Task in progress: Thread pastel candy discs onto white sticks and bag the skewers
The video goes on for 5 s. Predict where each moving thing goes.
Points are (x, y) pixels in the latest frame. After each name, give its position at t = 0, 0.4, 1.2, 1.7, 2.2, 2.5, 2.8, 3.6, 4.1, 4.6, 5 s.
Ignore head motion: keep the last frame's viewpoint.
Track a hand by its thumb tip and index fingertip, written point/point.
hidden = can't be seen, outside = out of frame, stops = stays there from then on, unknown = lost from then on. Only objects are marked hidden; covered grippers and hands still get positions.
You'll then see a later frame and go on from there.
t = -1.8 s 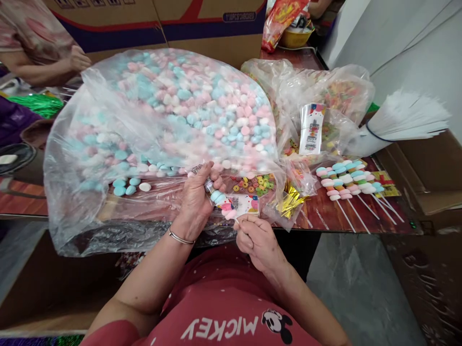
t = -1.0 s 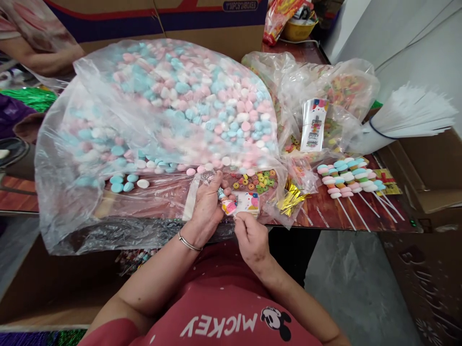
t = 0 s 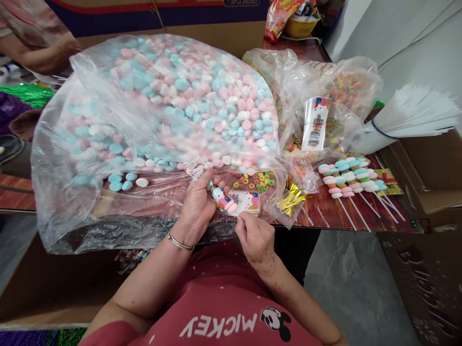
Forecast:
pastel candy skewer: (221, 198) (224, 200) (211, 185) (212, 182) (202, 227) (203, 234) (199, 245) (222, 228) (233, 229) (232, 235) (232, 231)
clear printed candy wrapper: (215, 191) (219, 193) (210, 182) (211, 180) (200, 227) (202, 235) (198, 246) (220, 229) (232, 231) (231, 236) (230, 233)
gold twist tie: hidden hidden hidden hidden hidden hidden hidden hidden (322, 181) (256, 205) (247, 210)
left hand: (215, 162)/(212, 176) (229, 174)/(223, 185) (230, 181)/(224, 196) (221, 180)/(225, 183) (234, 226)/(231, 234) (234, 222)/(221, 233) (230, 232)/(218, 239) (239, 208)/(230, 215) (250, 206)/(240, 210) (251, 214)/(241, 218) (248, 211)/(238, 206)
right hand: (243, 216)/(237, 219) (238, 215)/(232, 220) (242, 209)/(236, 206) (232, 205)/(228, 215) (235, 214)/(238, 218) (233, 209)/(236, 209) (234, 230)/(225, 223) (300, 187)/(296, 189) (324, 184)/(314, 184) (257, 195)/(255, 200) (248, 206)/(245, 211)

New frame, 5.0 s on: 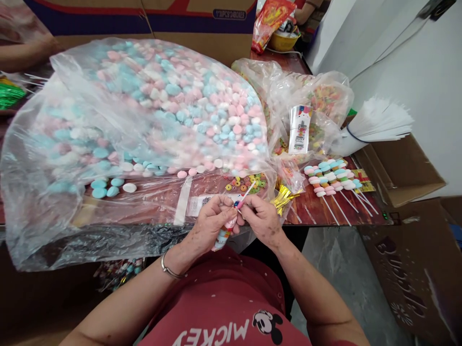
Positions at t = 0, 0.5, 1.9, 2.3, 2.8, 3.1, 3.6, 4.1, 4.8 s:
pastel candy skewer: (225, 232) (217, 234) (208, 172) (178, 185) hidden hidden hidden hidden hidden
clear printed candy wrapper: (224, 234) (216, 236) (208, 168) (178, 182) hidden hidden hidden hidden hidden
gold twist tie: (239, 210) (233, 208) (211, 196) (176, 219) hidden hidden hidden hidden hidden
clear printed candy wrapper: hidden hidden hidden (218, 206) (218, 206) (218, 206) (227, 206) (235, 205) (237, 212)
left hand: (241, 211)/(231, 208) (238, 213)/(231, 214) (173, 164)/(204, 175) (176, 199)/(187, 190) unknown
right hand: (240, 207)/(238, 212) (235, 216)/(235, 219) (219, 195)/(211, 201) (182, 219)/(178, 225) (241, 199)/(241, 198) (245, 194)/(242, 198) (239, 210)/(233, 208) (245, 208)/(244, 189) (241, 209)/(239, 205)

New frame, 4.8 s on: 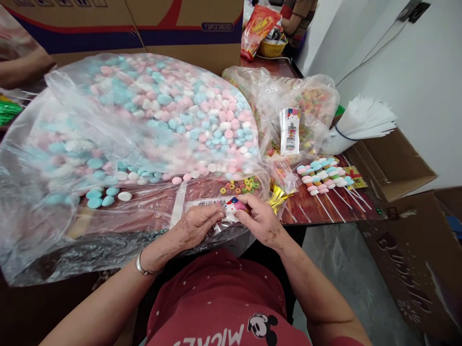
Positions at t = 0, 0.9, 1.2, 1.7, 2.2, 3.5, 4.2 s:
clear printed candy wrapper: (228, 213) (231, 218) (233, 225) (221, 211) (205, 208) (205, 199) (202, 210)
pastel candy skewer: (308, 181) (308, 181) (308, 181) (319, 179) (260, 200) (256, 199) (250, 203)
left hand: (222, 215)/(217, 226) (226, 221)/(228, 227) (229, 224)/(230, 232) (218, 212)/(223, 211) (207, 208)/(211, 210) (206, 206)/(206, 206) (209, 212)/(210, 213)
right hand: (234, 210)/(232, 207) (237, 231)/(237, 221) (293, 211)/(297, 202) (339, 206)/(331, 204) (298, 213)/(287, 206) (293, 211)/(282, 207) (288, 208)/(278, 204)

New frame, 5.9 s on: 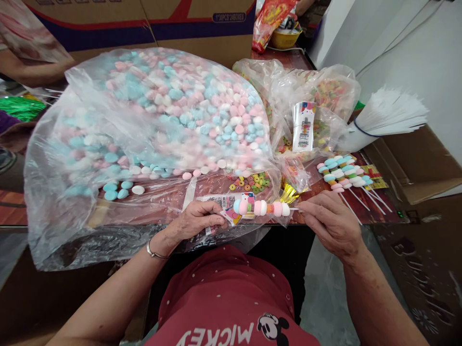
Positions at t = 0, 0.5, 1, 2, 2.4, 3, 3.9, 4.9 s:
clear printed candy wrapper: (219, 221) (217, 224) (216, 222) (211, 227) (214, 227) (210, 225) (207, 226) (205, 215)
pastel candy skewer: (261, 208) (264, 204) (262, 212) (255, 221) (253, 217) (251, 215) (246, 221) (242, 216)
left hand: (227, 220)/(222, 223) (225, 221)/(218, 224) (226, 219)/(219, 222) (222, 221)/(216, 223) (225, 222)/(216, 223) (222, 219)/(215, 223) (225, 221)/(219, 222) (218, 210)/(220, 211)
right hand: (303, 209)/(293, 209) (305, 209)/(296, 207) (306, 217)/(294, 215) (296, 218)/(288, 219) (292, 215)/(288, 219) (289, 215)/(284, 220) (285, 220)/(276, 221) (279, 226)/(274, 231)

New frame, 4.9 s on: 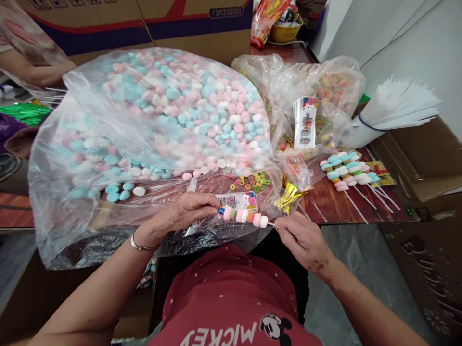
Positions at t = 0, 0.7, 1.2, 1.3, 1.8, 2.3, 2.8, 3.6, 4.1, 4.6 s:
clear printed candy wrapper: (204, 215) (212, 243) (212, 208) (210, 207) (209, 200) (198, 199) (194, 197) (203, 193) (209, 193) (202, 188)
pastel candy skewer: (242, 216) (245, 239) (239, 212) (236, 211) (233, 208) (225, 209) (218, 211) (224, 210) (223, 208) (225, 203)
left hand: (217, 210)/(219, 212) (236, 243)/(239, 244) (232, 210)/(240, 211) (226, 213)/(236, 216) (204, 185)/(208, 182) (192, 199)/(196, 209) (197, 186)/(195, 190) (215, 181)/(213, 190) (218, 183)/(219, 190) (201, 177)/(214, 179)
right hand: (279, 226)/(274, 232) (282, 234)/(283, 248) (266, 232)/(261, 241) (265, 232)/(260, 241) (262, 224)/(259, 232) (251, 224)/(253, 236) (250, 230)/(245, 235) (247, 238)/(241, 233) (244, 238)/(237, 233) (249, 231)/(240, 230)

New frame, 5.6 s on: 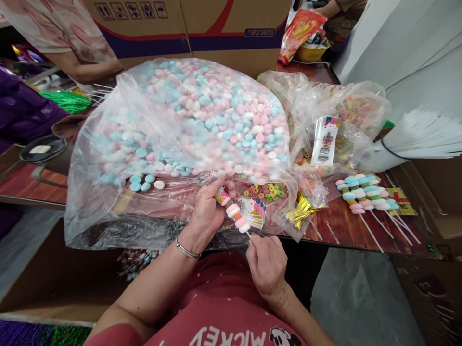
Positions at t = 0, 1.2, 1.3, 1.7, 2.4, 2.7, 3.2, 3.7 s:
clear printed candy wrapper: (219, 193) (225, 196) (226, 196) (217, 194) (221, 196) (226, 198) (233, 193) (221, 200)
left hand: (228, 175)/(227, 181) (242, 195)/(246, 200) (247, 198)/(252, 202) (218, 180)/(230, 175) (241, 191)/(239, 200) (214, 182)/(228, 181) (236, 203)/(231, 175) (213, 175)/(225, 183)
right hand: (254, 241)/(247, 238) (249, 240)/(243, 249) (250, 239)/(245, 249) (255, 239)/(253, 251) (254, 238)/(248, 241) (253, 241)/(248, 253) (254, 244)/(248, 253) (251, 248)/(246, 258)

